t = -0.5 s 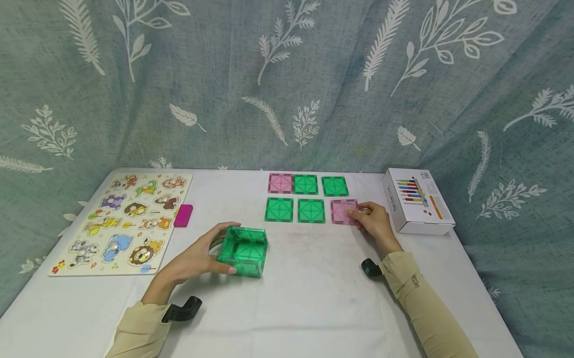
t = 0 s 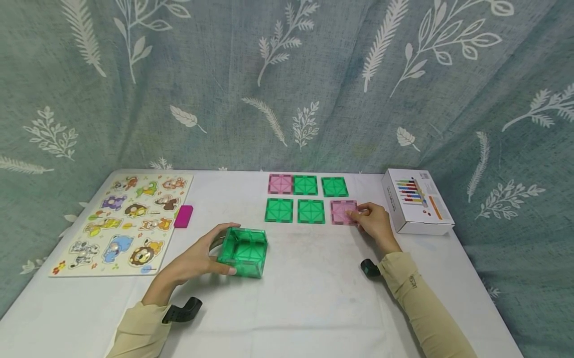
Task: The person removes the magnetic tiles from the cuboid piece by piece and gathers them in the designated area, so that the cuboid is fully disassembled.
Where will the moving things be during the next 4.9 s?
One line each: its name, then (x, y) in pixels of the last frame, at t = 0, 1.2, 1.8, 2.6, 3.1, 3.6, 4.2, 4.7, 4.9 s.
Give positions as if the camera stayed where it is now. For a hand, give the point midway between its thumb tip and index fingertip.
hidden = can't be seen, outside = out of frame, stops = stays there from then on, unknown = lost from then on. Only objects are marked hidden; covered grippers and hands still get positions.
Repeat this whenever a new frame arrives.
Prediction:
green square magnetic tile: (241, 267) (241, 268) (243, 269) (242, 269) (240, 269) (240, 273) (237, 280) stops
right hand: (342, 210) (342, 210) (343, 209) (338, 198) (305, 207) (263, 219) (235, 251) stops

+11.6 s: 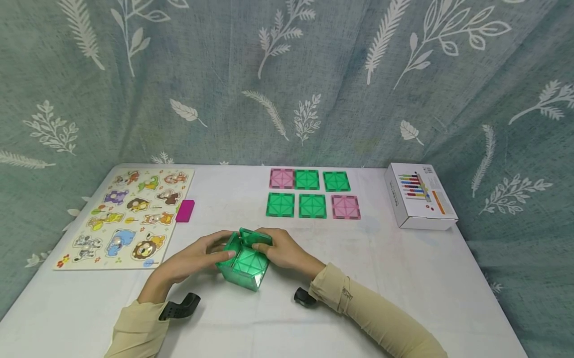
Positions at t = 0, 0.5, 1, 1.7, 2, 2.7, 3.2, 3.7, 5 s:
green square magnetic tile: (255, 239) (255, 238) (256, 237) (263, 236) (266, 240) (273, 239) stops
green square magnetic tile: hidden (237, 277) (237, 277) (235, 284) stops
right hand: (240, 243) (240, 242) (242, 243) (250, 231) (254, 232) (260, 232) (263, 230) stops

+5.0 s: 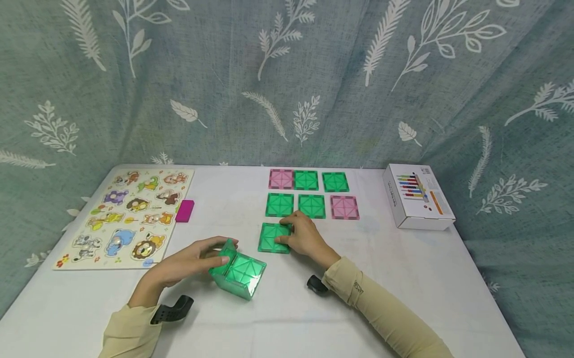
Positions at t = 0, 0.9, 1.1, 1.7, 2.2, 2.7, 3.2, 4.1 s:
right hand: (266, 230) (265, 229) (264, 226) (239, 252) (217, 280) (213, 286) stops

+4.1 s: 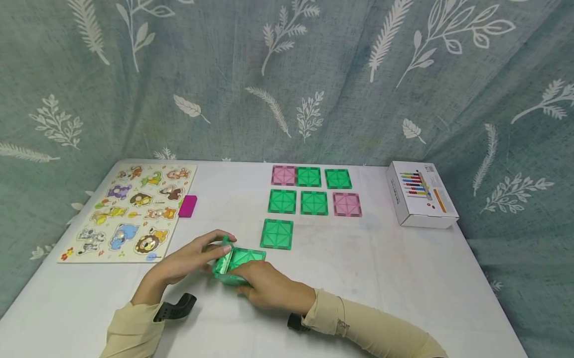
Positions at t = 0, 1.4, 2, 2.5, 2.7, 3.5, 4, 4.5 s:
green square magnetic tile: (231, 279) (228, 295) (229, 301) (242, 302) (250, 298) (293, 263) (310, 237) (314, 225)
right hand: (218, 283) (219, 292) (222, 298) (233, 300) (238, 300) (279, 268) (297, 240) (300, 225)

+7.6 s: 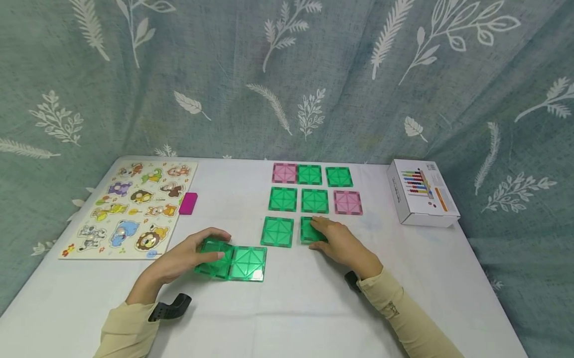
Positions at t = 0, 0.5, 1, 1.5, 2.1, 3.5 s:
green square magnetic tile: (215, 259) (214, 259) (216, 265) (218, 268) (220, 267) (234, 267)
green square magnetic tile: (248, 264) (248, 263) (250, 266) (250, 266) (252, 266) (265, 267)
left hand: (217, 246) (216, 251) (216, 265) (217, 271) (218, 270) (232, 267)

